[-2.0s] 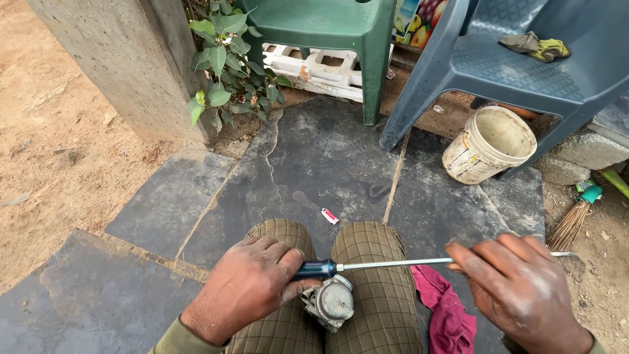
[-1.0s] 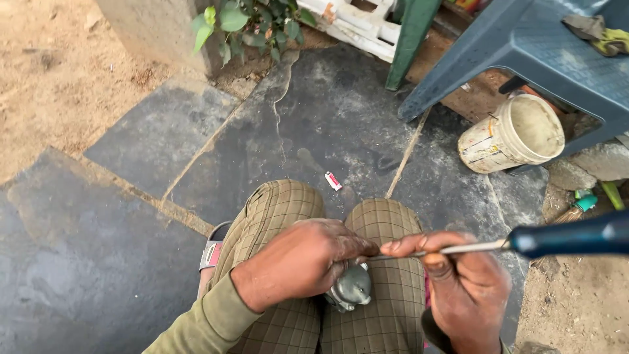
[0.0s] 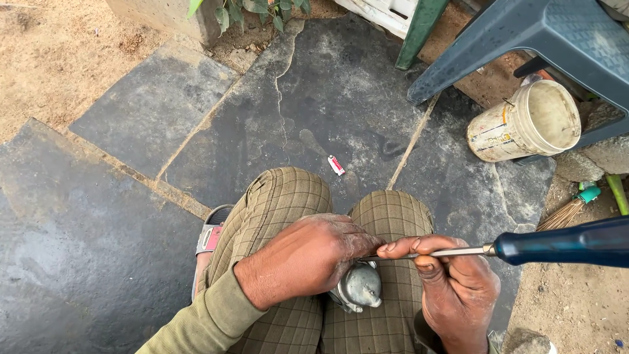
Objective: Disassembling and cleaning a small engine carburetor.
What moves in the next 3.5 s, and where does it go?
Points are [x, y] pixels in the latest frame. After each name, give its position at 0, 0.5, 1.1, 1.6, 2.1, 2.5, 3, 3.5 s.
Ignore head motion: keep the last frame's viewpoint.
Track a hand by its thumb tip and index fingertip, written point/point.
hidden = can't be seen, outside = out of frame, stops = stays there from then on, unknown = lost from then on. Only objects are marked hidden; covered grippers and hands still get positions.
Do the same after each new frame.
long screwdriver with dark blue handle: [472, 251] [475, 251] [470, 253] [456, 247] [470, 257] [454, 249] [437, 249] [450, 259]
left hand: [352, 259]/[379, 244] [354, 264]/[378, 246] [373, 262]/[379, 248] [369, 259]/[379, 247] [365, 259]/[386, 248] [367, 260]/[383, 247] [366, 267]/[383, 250] [366, 269]/[383, 253]
right hand: [422, 257]/[418, 245] [418, 258]/[421, 242] [419, 255]/[416, 239] [419, 258]/[418, 232] [424, 267]/[426, 241] [417, 256]/[417, 236] [403, 262]/[409, 247] [390, 257]/[398, 246]

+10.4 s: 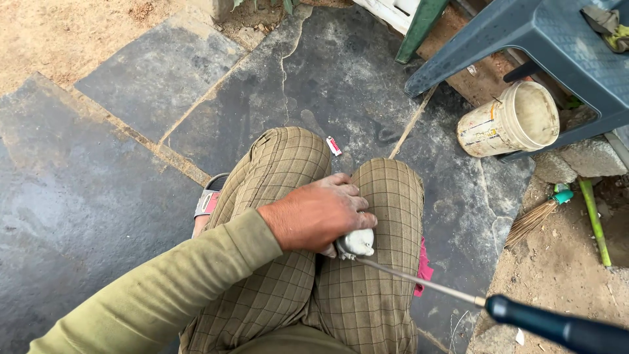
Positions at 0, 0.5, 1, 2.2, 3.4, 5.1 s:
long screwdriver with dark blue handle: hidden [500, 227] [471, 189] [465, 186] [475, 202] hidden
small metal carburetor: [354, 241] [372, 207] [372, 199] stops
left hand: [334, 255]/[372, 225] [361, 228]/[384, 186] [359, 223]/[385, 176] [359, 224]/[388, 175] [361, 223]/[387, 178] [370, 230]/[382, 182]

